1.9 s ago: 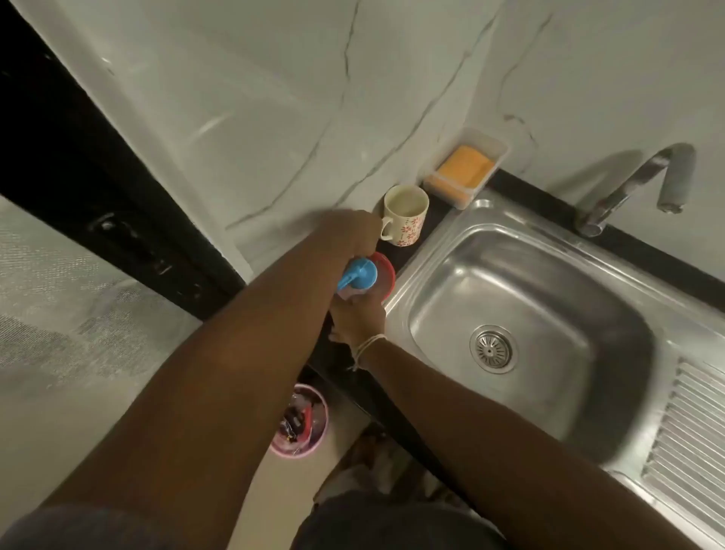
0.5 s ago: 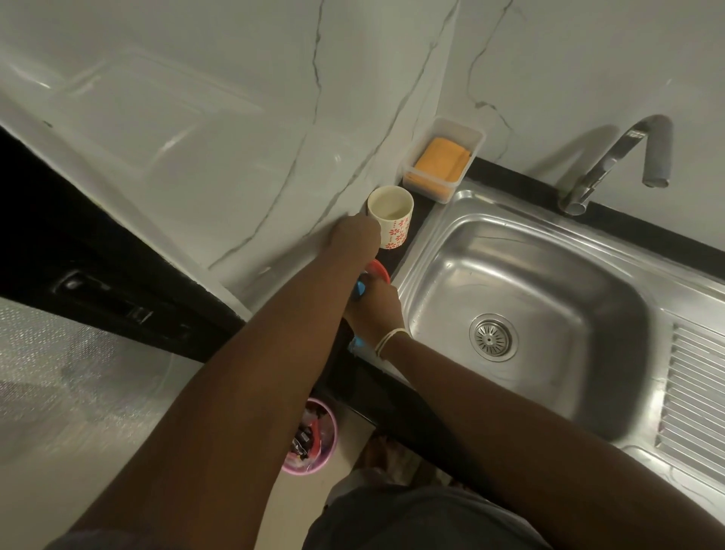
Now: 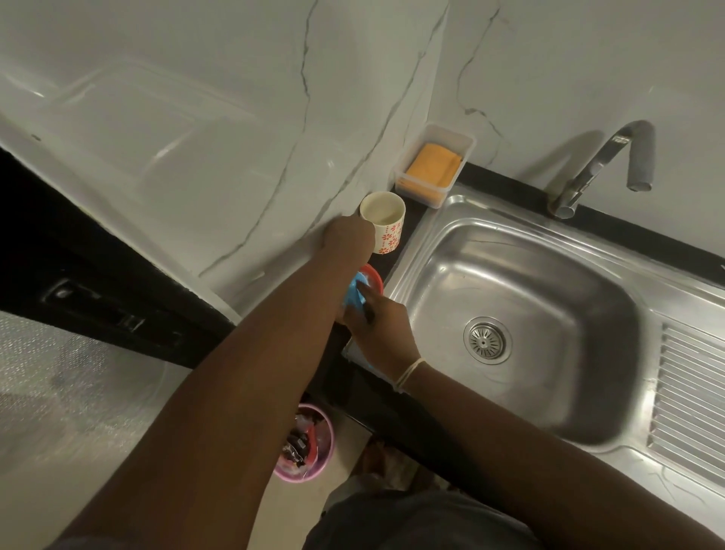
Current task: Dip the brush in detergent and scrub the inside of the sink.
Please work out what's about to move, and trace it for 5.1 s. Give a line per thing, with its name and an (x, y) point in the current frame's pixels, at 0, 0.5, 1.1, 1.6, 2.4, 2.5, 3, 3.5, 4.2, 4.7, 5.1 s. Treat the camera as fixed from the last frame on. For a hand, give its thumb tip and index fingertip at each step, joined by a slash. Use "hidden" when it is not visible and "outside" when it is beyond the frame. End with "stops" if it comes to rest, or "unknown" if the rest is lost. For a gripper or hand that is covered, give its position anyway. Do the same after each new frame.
blue dish brush: (359, 294) (439, 365) (411, 353) (402, 307) (485, 208) (493, 207) (616, 265) (577, 253) (467, 268) (503, 291) (534, 311)
right hand: (342, 303)/(350, 281) (453, 375)/(441, 352) (419, 356)/(410, 334) (411, 312)/(402, 292) (486, 207)/(487, 206) (493, 208)/(494, 207) (619, 271)/(625, 263) (584, 256)/(587, 246) (461, 275)/(463, 272) unknown

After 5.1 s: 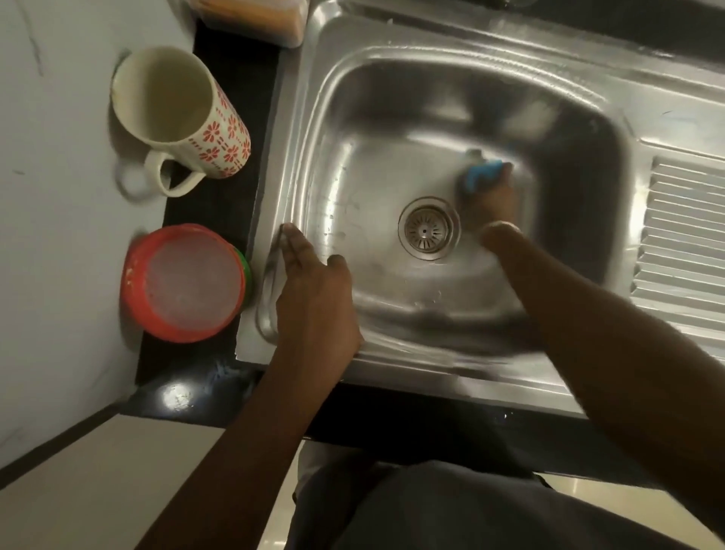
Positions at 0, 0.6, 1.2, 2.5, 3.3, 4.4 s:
blue dish brush: (483, 177) (519, 193) (371, 227) (440, 155) (482, 228) (423, 222)
left hand: (356, 326)/(333, 268) (353, 328)/(331, 272) (358, 324)/(336, 265) (367, 330)/(341, 259) (367, 333)/(342, 263) (346, 309)/(332, 259)
right hand: (469, 184)/(493, 175) (498, 203)/(526, 192) (381, 234)/(378, 209) (437, 165)/(449, 148) (484, 235)/(494, 217) (421, 229)/(430, 208)

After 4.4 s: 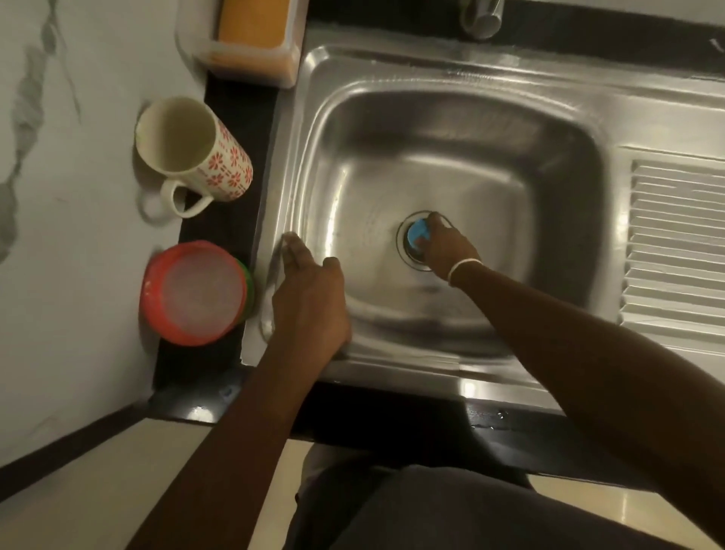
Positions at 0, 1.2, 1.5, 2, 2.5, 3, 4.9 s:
blue dish brush: (419, 235) (207, 286) (181, 311) (346, 239) (355, 150) (345, 151) hidden
left hand: (341, 315)/(328, 269) (246, 308)/(128, 231) (232, 311)/(123, 234) (256, 323)/(162, 240) (351, 333)/(336, 298) (311, 306)/(325, 272) (434, 329)/(431, 341)
right hand: (417, 241)/(426, 221) (212, 278)/(204, 260) (190, 309)/(190, 313) (352, 228)/(350, 222) (365, 153)/(353, 160) (359, 153)/(348, 163) unknown

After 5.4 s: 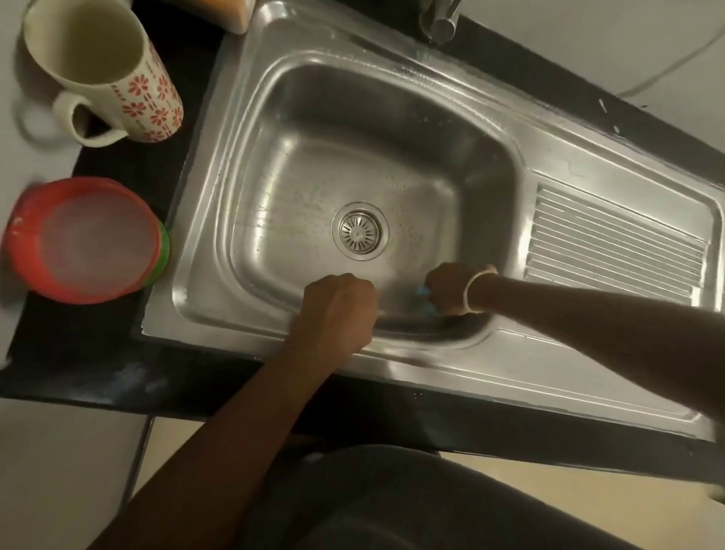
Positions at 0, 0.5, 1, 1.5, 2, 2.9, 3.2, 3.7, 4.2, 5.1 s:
blue dish brush: (425, 295) (406, 305) (417, 295) (494, 305) (493, 211) (322, 273) (79, 248) (103, 230) (395, 284) (291, 204)
left hand: (362, 316)/(358, 314) (365, 322)/(353, 307) (363, 327)/(353, 315) (365, 330)/(352, 316) (363, 331)/(352, 317) (199, 294)/(122, 214) (121, 280)/(35, 151) (149, 281)/(83, 164) (167, 289)/(110, 194) (326, 318)/(322, 269)
right hand: (431, 299)/(434, 289) (413, 306)/(423, 300) (423, 298)/(430, 295) (428, 303)/(434, 302) (503, 248)/(503, 233) (340, 266)/(321, 266) (91, 253)/(78, 219) (109, 225)/(111, 222) (395, 286)/(403, 282) (301, 214)/(300, 195)

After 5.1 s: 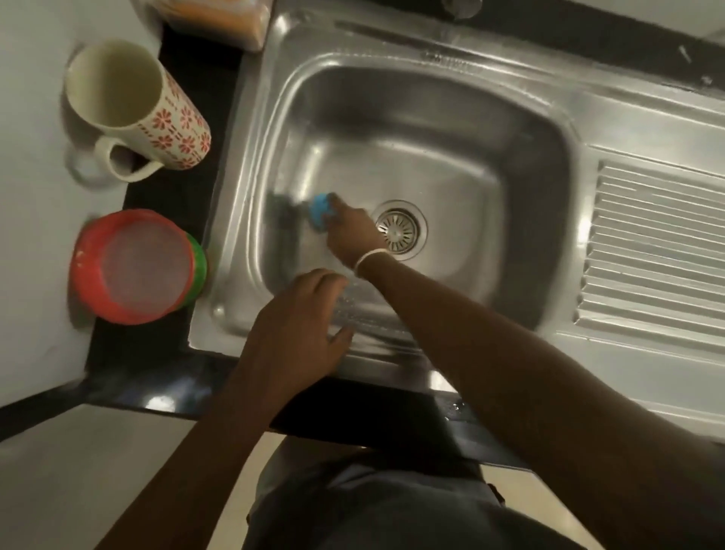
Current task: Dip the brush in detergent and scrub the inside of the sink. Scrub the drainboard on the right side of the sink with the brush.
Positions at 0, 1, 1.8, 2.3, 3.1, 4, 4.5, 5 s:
blue dish brush: (322, 211) (132, 261) (177, 249) (653, 353) outside outside outside (673, 251)
left hand: (354, 328)/(348, 278) (187, 312)/(76, 176) unknown
right hand: (331, 221)/(330, 201) (154, 267)/(141, 244) (195, 251)/(199, 206) (670, 366)/(673, 344) outside outside outside (683, 264)/(674, 249)

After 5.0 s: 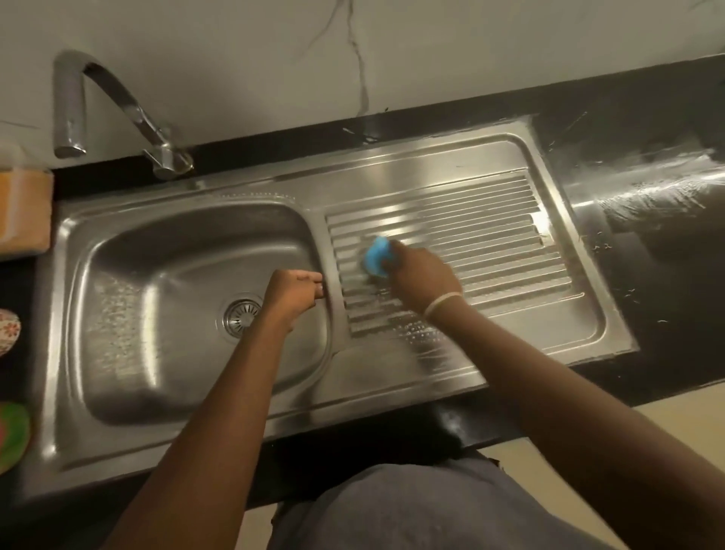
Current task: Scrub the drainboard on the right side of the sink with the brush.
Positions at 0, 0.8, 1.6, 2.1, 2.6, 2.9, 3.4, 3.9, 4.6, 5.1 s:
blue dish brush: (379, 257) (430, 212) (514, 163) (350, 165) (402, 163) (397, 172) (367, 223) (572, 253) (525, 153) (529, 246)
left hand: (321, 292)/(324, 281) (332, 277)/(324, 276) (328, 247)/(318, 242) (324, 243)/(316, 241) (323, 241)/(318, 240) (322, 237)/(313, 231) (322, 232)/(310, 228) (325, 247)/(314, 245) (334, 274)/(324, 271) (335, 276)/(325, 273)
right hand: (384, 265)/(387, 254) (435, 222)/(438, 216) (511, 162)/(521, 171) (348, 173)/(354, 169) (405, 166)/(410, 173) (399, 178)/(399, 174) (375, 229)/(375, 212) (577, 262)/(577, 249) (528, 156)/(528, 154) (532, 255)/(530, 243)

